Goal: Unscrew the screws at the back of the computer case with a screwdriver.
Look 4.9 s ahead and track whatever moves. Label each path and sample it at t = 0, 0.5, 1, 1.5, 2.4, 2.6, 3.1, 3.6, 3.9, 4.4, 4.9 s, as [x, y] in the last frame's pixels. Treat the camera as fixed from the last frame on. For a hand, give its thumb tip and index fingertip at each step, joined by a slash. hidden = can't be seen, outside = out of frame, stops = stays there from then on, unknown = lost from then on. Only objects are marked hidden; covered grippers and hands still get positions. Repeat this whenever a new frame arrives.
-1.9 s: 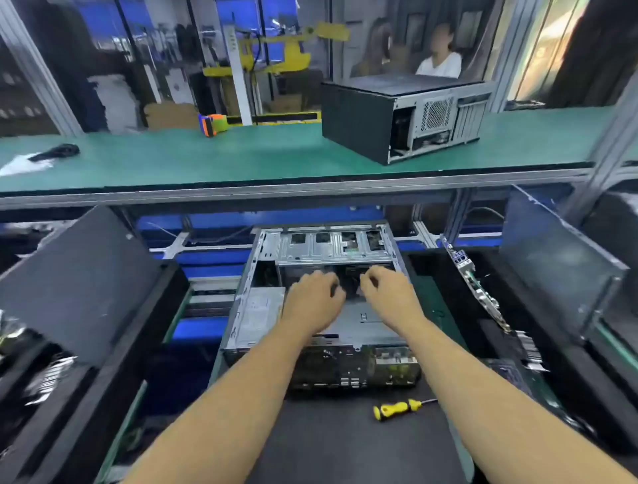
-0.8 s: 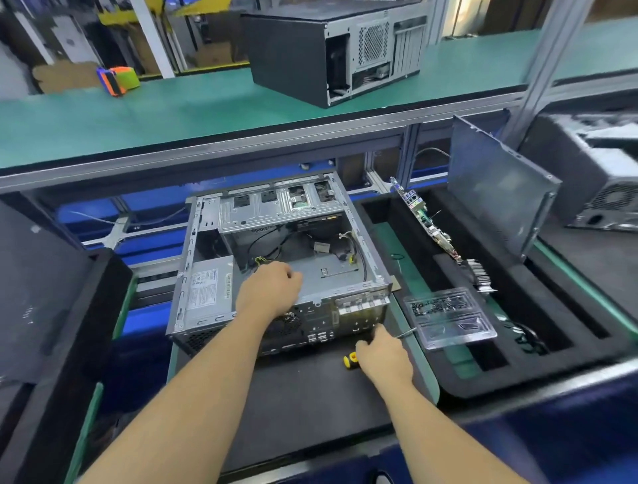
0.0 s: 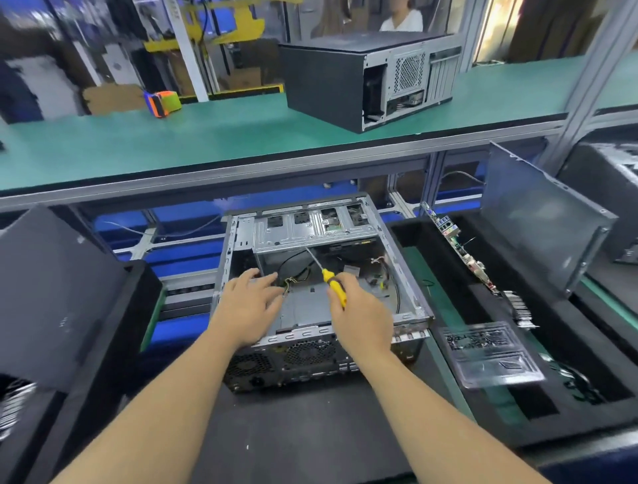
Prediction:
open gray computer case: [317, 289] [308, 280] [288, 278] [278, 270] [280, 270] [279, 270] [271, 272] [268, 273] [267, 274] [267, 274] [265, 269]
yellow and black screwdriver: [329, 276] [331, 254] [314, 243] [295, 241] [369, 308] [365, 304] [349, 263] [381, 317] [375, 316] [371, 319] [368, 311]
left hand: [280, 296]/[284, 298] [291, 292]/[280, 311] [286, 288]/[283, 282] [283, 277]/[279, 281] [283, 278]/[277, 278] [280, 273]/[268, 265] [284, 279]/[271, 281] [282, 277]/[271, 278] [282, 278]/[270, 276] [282, 276]/[270, 274] [278, 274]/[269, 272]
right hand: [331, 288]/[339, 281] [332, 265]/[340, 259] [318, 255]/[322, 248] [301, 250]/[305, 245] [371, 315]/[372, 318] [367, 311]/[368, 320] [347, 264]/[342, 277] [380, 317]/[382, 326] [373, 317]/[374, 323] [370, 318]/[370, 323] [381, 309]/[382, 316]

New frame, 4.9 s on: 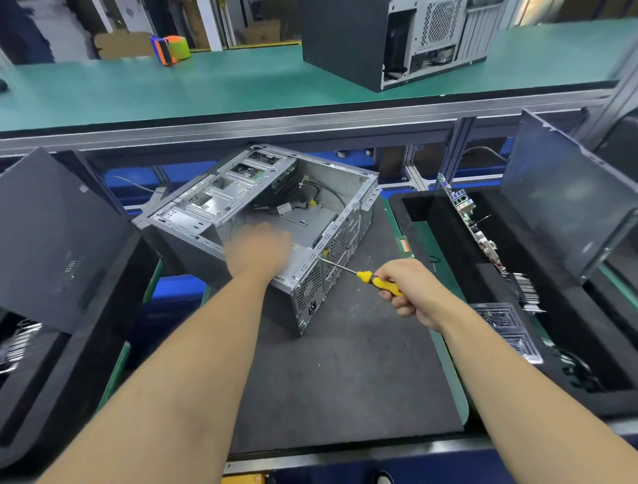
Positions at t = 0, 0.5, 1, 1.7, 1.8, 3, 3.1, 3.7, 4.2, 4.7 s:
right hand: [380, 278]/[380, 284] [378, 270]/[372, 289] [380, 264]/[395, 286] [382, 264]/[386, 287] [379, 268]/[383, 284] [374, 273]/[375, 271] [376, 269]/[378, 268] [371, 280]/[376, 274] [374, 280]/[377, 279] [381, 273]/[377, 283]

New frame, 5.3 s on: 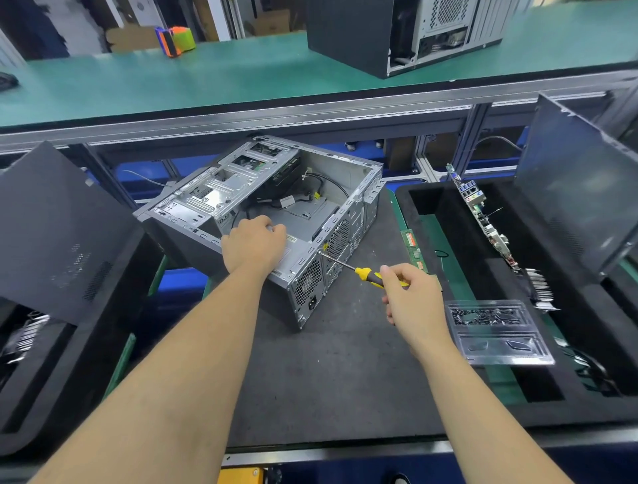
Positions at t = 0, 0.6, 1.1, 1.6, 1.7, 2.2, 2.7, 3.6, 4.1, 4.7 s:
left hand: [271, 228]/[272, 229] [271, 228]/[272, 228] [271, 228]/[271, 228] [272, 227]/[271, 227] [272, 227]/[271, 227] [272, 227]/[272, 227] [271, 227]/[269, 227] [357, 292]/[354, 315] [350, 353]/[351, 359] [349, 294]/[368, 301]
right hand: [385, 267]/[378, 282] [387, 270]/[378, 282] [385, 269]/[374, 284] [373, 276]/[378, 270] [385, 269]/[378, 286] [377, 272]/[379, 268] [376, 275]/[379, 266] [389, 256]/[380, 278] [373, 269]/[380, 266] [368, 275]/[375, 271]

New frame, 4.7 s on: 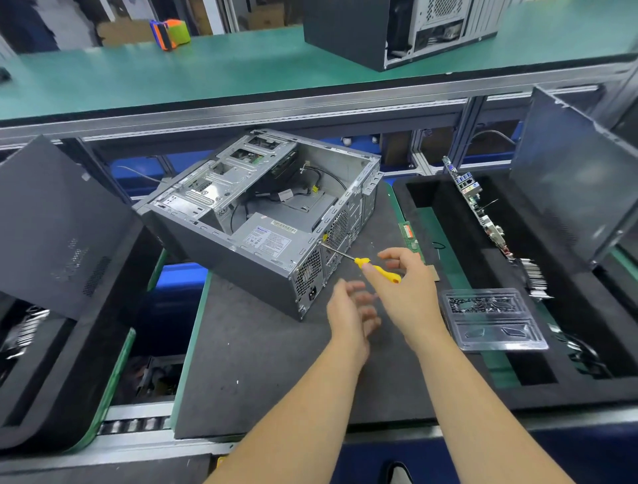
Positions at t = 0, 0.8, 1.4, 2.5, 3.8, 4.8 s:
yellow and black screwdriver: [362, 262] [363, 261] [365, 260] [365, 265] [398, 275] [359, 305]
small silver screw: hidden [328, 246] [327, 247] [326, 246] [377, 298] [371, 297]
left hand: [349, 284]/[367, 290] [329, 243]/[335, 242] [330, 242]/[335, 242] [328, 241]/[334, 241] [376, 302]/[375, 300] [284, 221]/[281, 222]
right hand: [367, 264]/[375, 260] [383, 254]/[379, 262] [379, 259]/[381, 258] [374, 265]/[377, 266] [402, 287]/[403, 279] [359, 307]/[365, 315]

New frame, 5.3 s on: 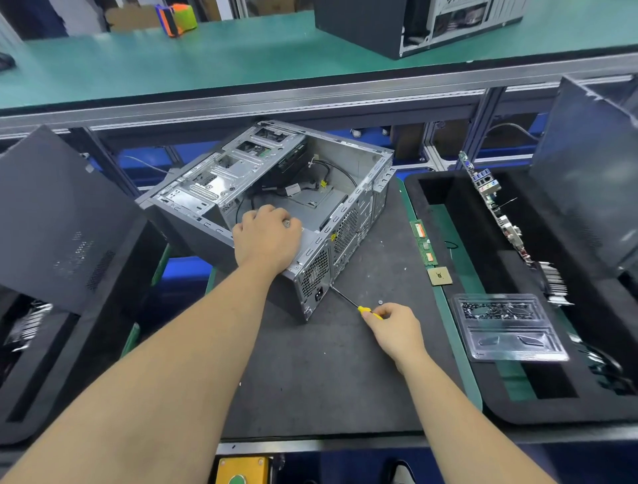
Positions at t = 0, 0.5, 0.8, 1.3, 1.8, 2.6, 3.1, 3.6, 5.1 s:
right hand: [364, 311]/[371, 325] [373, 312]/[374, 312] [371, 312]/[375, 308] [377, 312]/[373, 306] [377, 313]/[373, 309] [379, 310]/[379, 302] [397, 299]/[393, 311] [391, 298]/[394, 311] [393, 299]/[394, 317]

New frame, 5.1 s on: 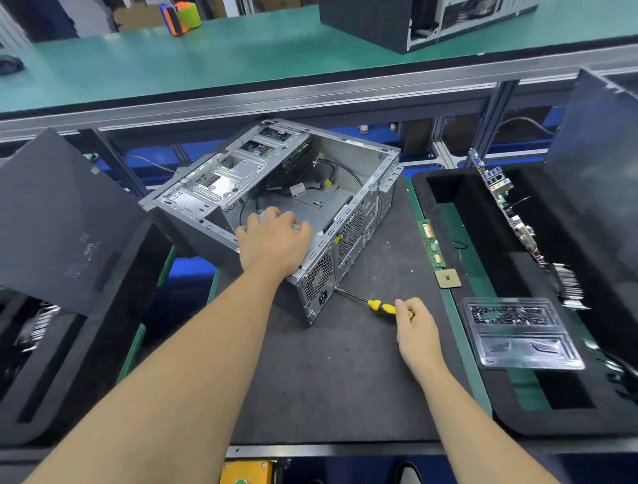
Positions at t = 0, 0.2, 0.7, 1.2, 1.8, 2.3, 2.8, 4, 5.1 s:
right hand: [399, 302]/[400, 321] [393, 309]/[393, 316] [406, 294]/[403, 311] [408, 292]/[395, 308] [394, 301]/[392, 303] [395, 301]/[394, 308] [407, 295]/[400, 314] [390, 301]/[388, 292] [396, 300]/[391, 305]

